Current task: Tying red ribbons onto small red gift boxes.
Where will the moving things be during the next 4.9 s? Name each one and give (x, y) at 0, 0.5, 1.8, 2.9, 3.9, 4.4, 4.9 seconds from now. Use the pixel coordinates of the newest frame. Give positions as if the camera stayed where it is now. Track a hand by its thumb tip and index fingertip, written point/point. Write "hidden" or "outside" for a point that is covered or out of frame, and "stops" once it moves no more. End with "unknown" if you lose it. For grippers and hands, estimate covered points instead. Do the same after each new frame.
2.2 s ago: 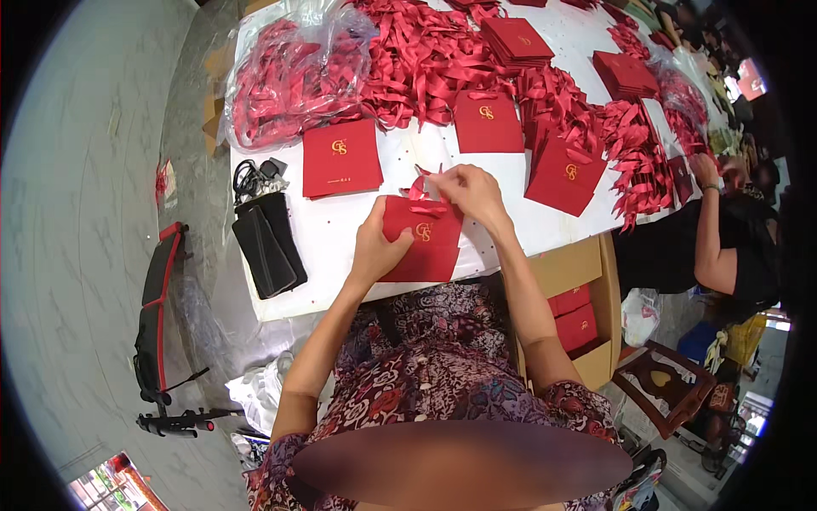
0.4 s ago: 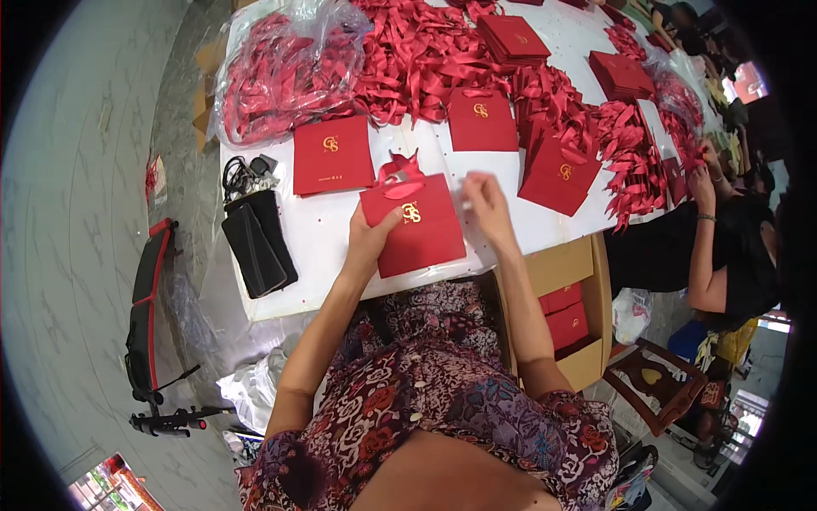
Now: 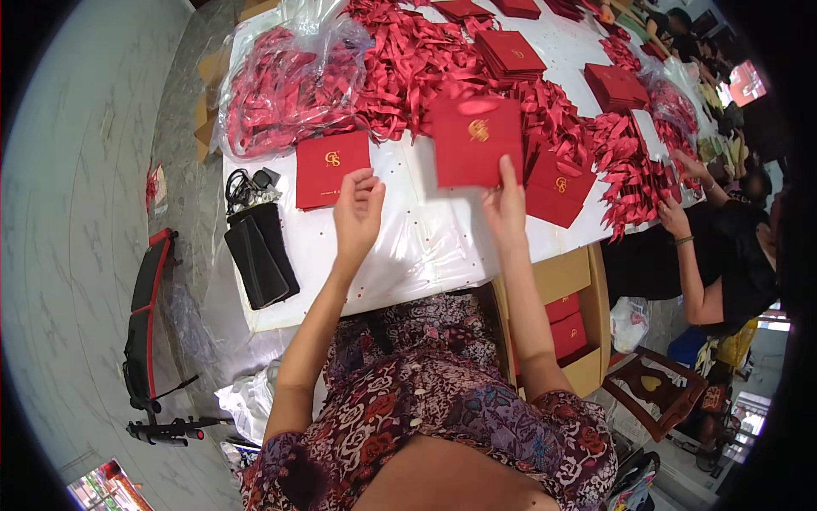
red paper gift bag with gold logo: (333, 167) (337, 167) (405, 255) (410, 264) (395, 276) (399, 274) (387, 256)
red satin ribbon: hidden hidden (401, 174) (422, 191) (429, 204) (421, 220) (413, 231)
left hand: (380, 188)/(371, 172) (345, 206)/(345, 177) (401, 224)/(407, 212) (409, 245)/(407, 226) (404, 255)/(408, 243) (412, 256)/(406, 249) (394, 226)/(384, 216)
right hand: (502, 161)/(497, 152) (506, 160)/(499, 160) (413, 226)/(420, 220) (427, 233)/(431, 227) (418, 238)/(428, 246) (406, 213)/(413, 221) (415, 240)/(424, 243)

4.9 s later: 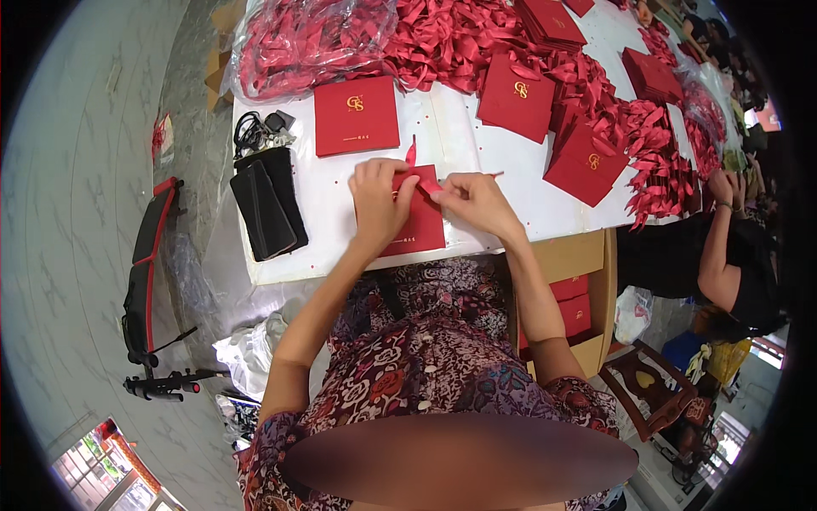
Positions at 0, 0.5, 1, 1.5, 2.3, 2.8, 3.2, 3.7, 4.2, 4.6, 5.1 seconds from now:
red paper gift bag with gold logo: (405, 212) (402, 207) (402, 207) (426, 212) (433, 208) (430, 210) (432, 208) (423, 233) (416, 234) (414, 237) (418, 230)
red satin ribbon: (434, 188) (437, 188) (436, 171) (464, 174) (449, 165) (454, 170) (452, 169) (441, 227) (436, 225) (430, 225) (435, 213)
left hand: (414, 181)/(405, 169) (416, 213)/(420, 208) (393, 194)/(393, 192) (404, 201)/(395, 172) (394, 191)/(394, 181) (396, 187)/(400, 179) (406, 183)/(402, 178) (412, 204)/(416, 195) (409, 201)/(406, 192) (410, 175)/(401, 169) (420, 171)/(418, 171)
right hand: (436, 197)/(444, 202) (444, 154)/(452, 167) (398, 209)/(398, 195) (419, 190)/(424, 186) (410, 189)/(420, 188) (411, 193)/(420, 191) (408, 190)/(415, 187) (420, 189)/(418, 194) (423, 154)/(425, 162) (436, 175)/(453, 178) (424, 166)/(425, 169)

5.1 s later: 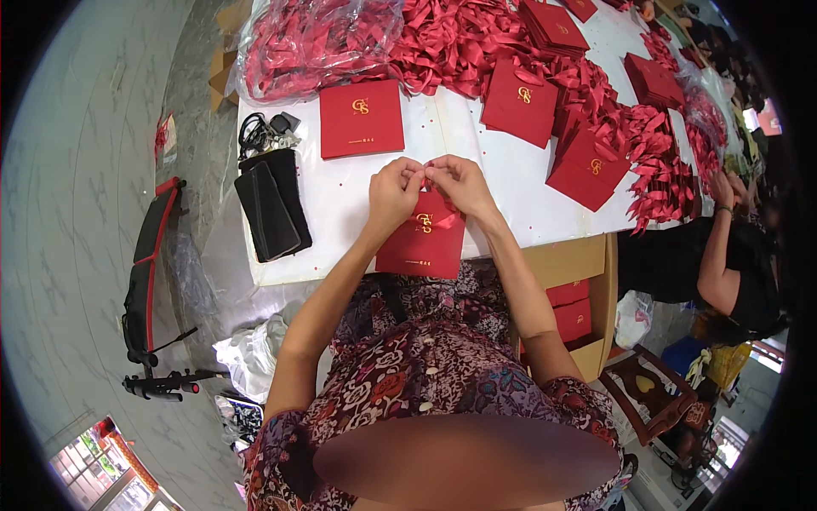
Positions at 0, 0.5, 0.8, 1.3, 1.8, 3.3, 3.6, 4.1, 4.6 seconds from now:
red paper gift bag with gold logo: (421, 234) (406, 197) (403, 210) (409, 223) (401, 230) (405, 231) (411, 235) (410, 240) (393, 230)
red satin ribbon: (438, 217) (438, 180) (447, 158) (411, 154) (401, 165) (401, 165) (401, 165) (401, 165) (409, 168)
red satin ribbon: hidden hidden hidden hidden (452, 132) (453, 165) (455, 166) (454, 170) (444, 216)
bunch of red satin ribbons: hidden hidden hidden (423, 80) (459, 125) (473, 137) stops
left hand: (424, 175)/(422, 175) (398, 201)/(390, 182) (400, 227)/(397, 208) (423, 265)/(432, 220) (429, 275)/(425, 222) (420, 210)/(427, 194) (415, 209)/(420, 193) (416, 216)/(415, 202) (420, 216)/(425, 210)
right hand: (428, 170)/(429, 173) (459, 145)/(452, 150) (460, 127)/(455, 130) (424, 94)/(423, 78) (478, 164)/(480, 158) (435, 209)/(442, 206) (427, 204)/(437, 203) (428, 202)/(430, 201) (428, 207)/(429, 212)

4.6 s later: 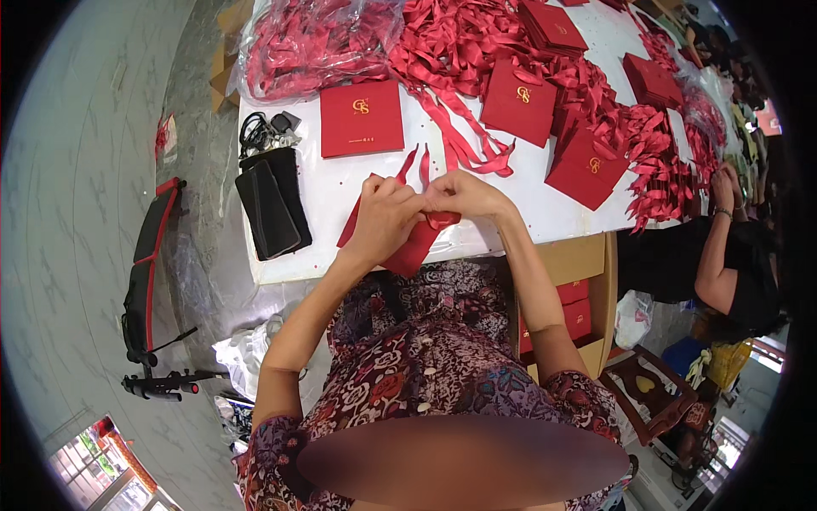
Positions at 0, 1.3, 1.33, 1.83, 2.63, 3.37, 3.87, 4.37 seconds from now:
red paper gift bag with gold logo: (392, 229) (377, 221) (376, 219) (375, 215) (428, 225) (440, 224) (425, 233) (418, 233)
red satin ribbon: (443, 215) (431, 193) (431, 192) (428, 173) (427, 174) (430, 178) (427, 215) (427, 214)
left hand: (420, 215)/(424, 208) (429, 213)/(433, 207) (428, 206)/(434, 202) (405, 188)/(409, 179) (401, 205)/(397, 186) (405, 201)/(403, 193) (413, 208)/(411, 198) (409, 208)/(412, 202)
right hand: (427, 206)/(428, 211) (429, 176)/(434, 190) (429, 176)/(433, 190) (443, 197)/(452, 194) (419, 196)/(423, 190) (418, 210)/(429, 207) (427, 182)/(425, 178) (405, 194)/(407, 195)

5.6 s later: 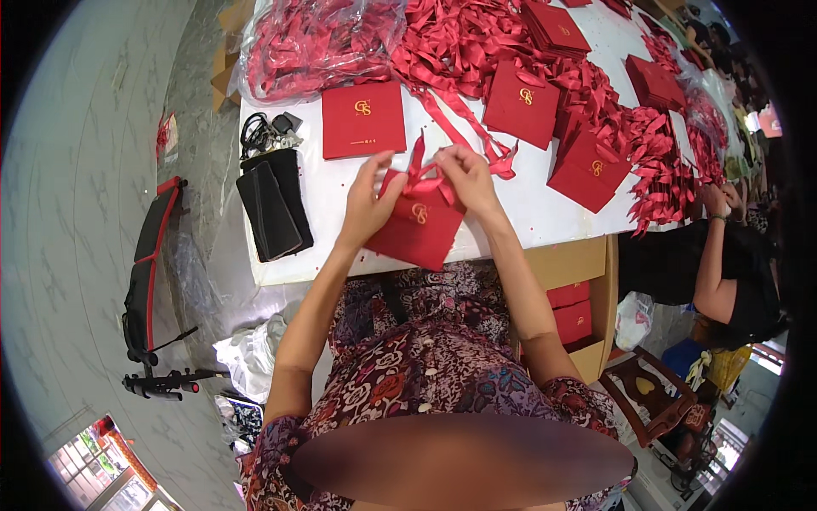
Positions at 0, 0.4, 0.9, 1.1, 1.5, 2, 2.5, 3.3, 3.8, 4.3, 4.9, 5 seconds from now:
red paper gift bag with gold logo: (415, 222) (427, 225) (480, 129) (518, 91) (516, 99) stops
red paper gift bag with gold logo: (363, 119) (363, 119) (363, 119) (363, 119) (362, 123) (403, 208) (404, 210) (404, 209) (405, 214) (404, 215) (402, 212) (403, 208)
red satin ribbon: (431, 185) (445, 173) (487, 92) (527, 60) (528, 72) stops
red satin ribbon: hidden hidden hidden (460, 138) (461, 144) (432, 163) (410, 200) (414, 202) (421, 208) (423, 204) (427, 214) (428, 214)
left hand: (410, 183)/(404, 164) (423, 216)/(408, 187) (408, 156)/(390, 128) (394, 158)/(384, 120) (365, 162)/(378, 133) (404, 243)/(415, 221) (405, 190)/(418, 196) (409, 189)/(399, 167) (409, 184)/(412, 174) (413, 187)/(422, 176) (417, 192)/(427, 184) (420, 192)/(431, 185)
right hand: (433, 157)/(429, 162) (454, 124)/(455, 129) (505, 141)/(513, 127) (534, 105)/(553, 96) (498, 151)/(505, 137) (440, 205)/(441, 199) (417, 233)/(420, 228) (425, 180)/(434, 178) (425, 184)/(435, 180) (428, 187)/(436, 184) (436, 183)/(443, 193) (437, 183)/(443, 196)

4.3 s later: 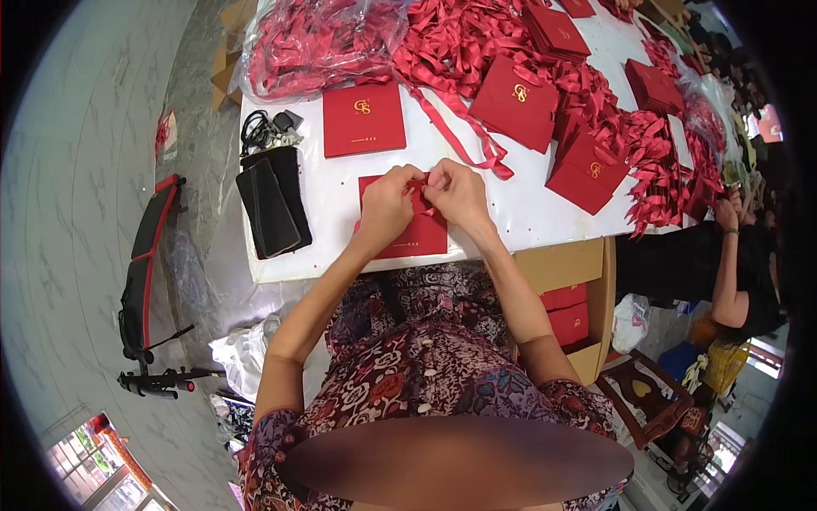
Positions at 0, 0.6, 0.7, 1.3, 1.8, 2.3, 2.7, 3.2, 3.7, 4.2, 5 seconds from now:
red paper gift bag with gold logo: (402, 216) (400, 212) (401, 209) (420, 221) (420, 226) (416, 224) (421, 229) (439, 217) (430, 232) stops
red satin ribbon: (421, 204) (425, 215) (426, 214) (446, 194) (437, 172) (434, 174) (434, 175) (437, 170) (434, 208) (430, 205) (432, 198)
left hand: (411, 188)/(421, 177) (415, 192)/(425, 185) (418, 193)/(429, 186) (434, 199)/(441, 191) (419, 198)/(421, 170) (398, 203)/(400, 179) (395, 194)/(398, 184) (405, 191)/(404, 186) (419, 205)/(418, 197) (419, 201)/(415, 193) (424, 172)/(416, 170)
right hand: (427, 188)/(434, 185) (435, 184)/(442, 194) (436, 184)/(441, 198) (450, 172)/(450, 177) (413, 191)/(412, 192) (422, 193)/(425, 191) (410, 199)/(416, 196) (413, 195)/(420, 189) (424, 193)/(423, 196) (416, 182)/(423, 188) (435, 168)/(440, 171)

